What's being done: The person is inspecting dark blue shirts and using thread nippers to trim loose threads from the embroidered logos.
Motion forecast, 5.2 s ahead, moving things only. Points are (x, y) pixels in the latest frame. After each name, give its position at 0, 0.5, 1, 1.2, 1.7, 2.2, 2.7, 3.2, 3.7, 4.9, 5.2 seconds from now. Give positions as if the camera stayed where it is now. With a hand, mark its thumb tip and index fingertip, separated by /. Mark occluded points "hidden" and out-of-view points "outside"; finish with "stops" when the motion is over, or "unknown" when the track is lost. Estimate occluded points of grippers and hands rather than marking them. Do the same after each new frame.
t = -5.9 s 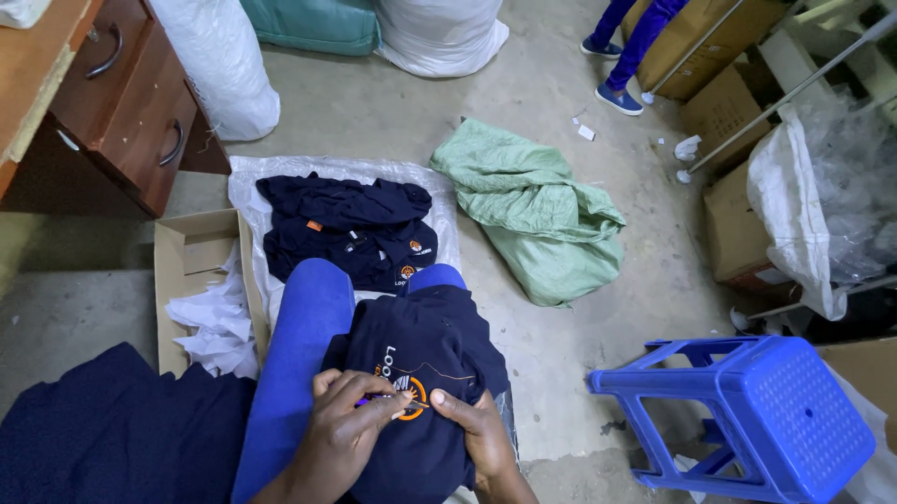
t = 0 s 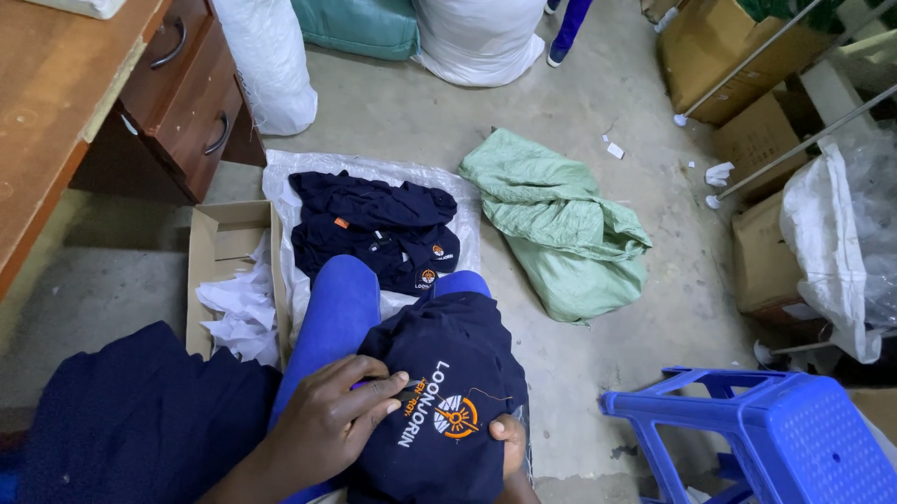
dark blue shirt with embroidered logo: hidden hidden (445, 399) (446, 393) (449, 368) (466, 362) stops
purple-handled thread nippers: (390, 392) (386, 386) (359, 394) (364, 383) (358, 387) (380, 376) (432, 421) (440, 417) stops
left hand: (397, 400)/(405, 375) (394, 393)/(400, 376) (390, 388)/(386, 370) (408, 391)/(412, 360) (403, 375)/(411, 366) (409, 403)/(385, 350) (439, 428)/(437, 387) (437, 430)/(439, 390) (435, 429)/(440, 387) (439, 426)/(437, 393) (439, 430)/(438, 396)

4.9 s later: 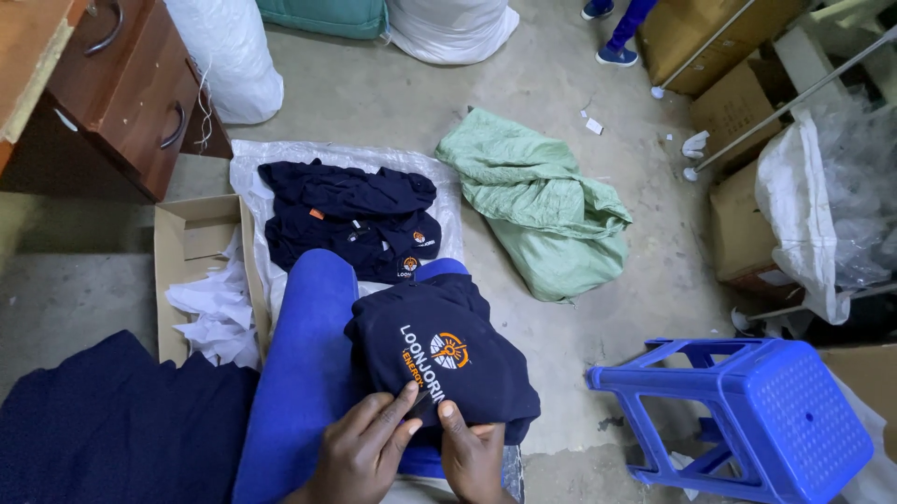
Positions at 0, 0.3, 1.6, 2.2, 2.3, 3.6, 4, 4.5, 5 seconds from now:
right hand: (444, 402)/(461, 435) (445, 399)/(458, 426) (446, 399)/(455, 422) (444, 404)/(464, 445) (443, 404)/(468, 448) (447, 405)/(449, 375) (447, 409)/(446, 381) (447, 422)/(443, 395) (447, 415)/(451, 396)

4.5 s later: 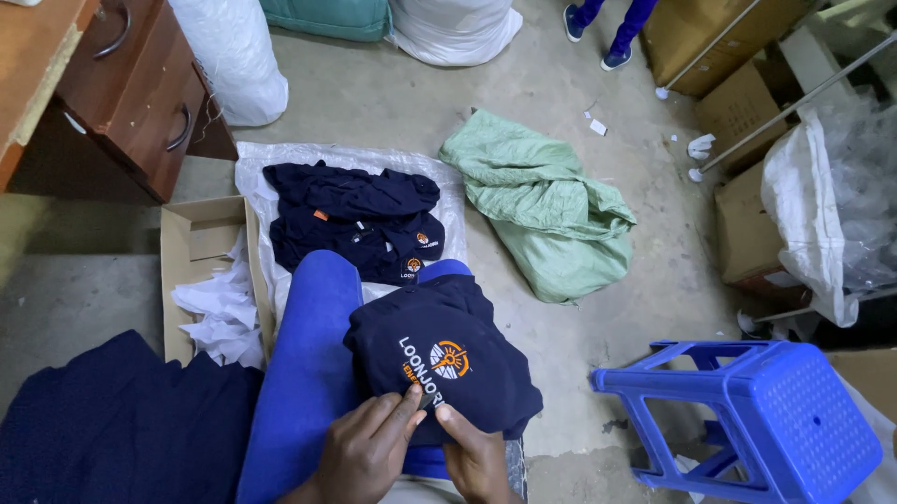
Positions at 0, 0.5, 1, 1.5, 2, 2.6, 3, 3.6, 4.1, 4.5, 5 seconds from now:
right hand: (450, 422)/(446, 395) (449, 415)/(453, 396) (449, 406)/(462, 372) (449, 406)/(457, 379) (449, 406)/(464, 373) (447, 408)/(460, 377) (447, 407)/(456, 379) (449, 416)/(466, 369) (446, 419)/(465, 377) (448, 420)/(466, 371) (448, 431)/(457, 378)

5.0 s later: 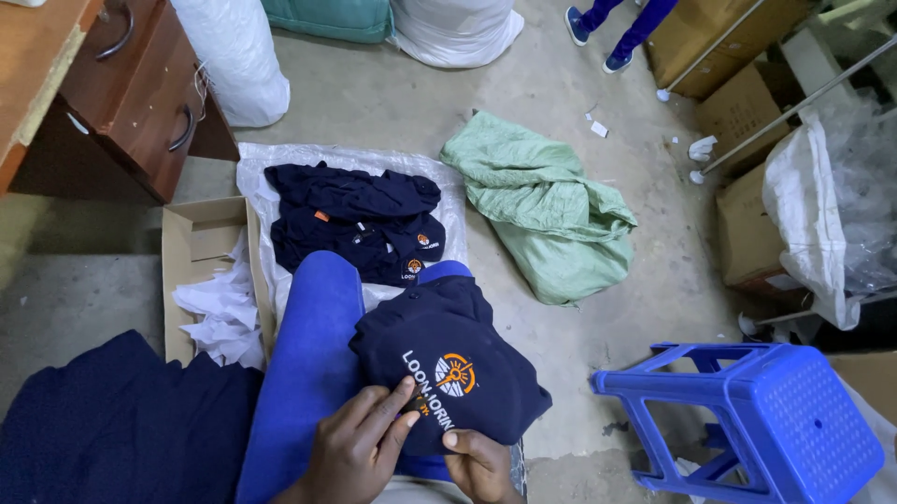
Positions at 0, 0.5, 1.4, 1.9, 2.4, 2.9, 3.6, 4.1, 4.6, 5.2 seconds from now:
right hand: (448, 431)/(458, 379) (455, 430)/(461, 378) (446, 434)/(451, 395) (446, 435)/(453, 387) (461, 446)/(439, 388) (467, 444)/(452, 384) (461, 451)/(450, 384) (456, 452)/(440, 391) (464, 447)/(456, 382) (463, 449)/(456, 381)

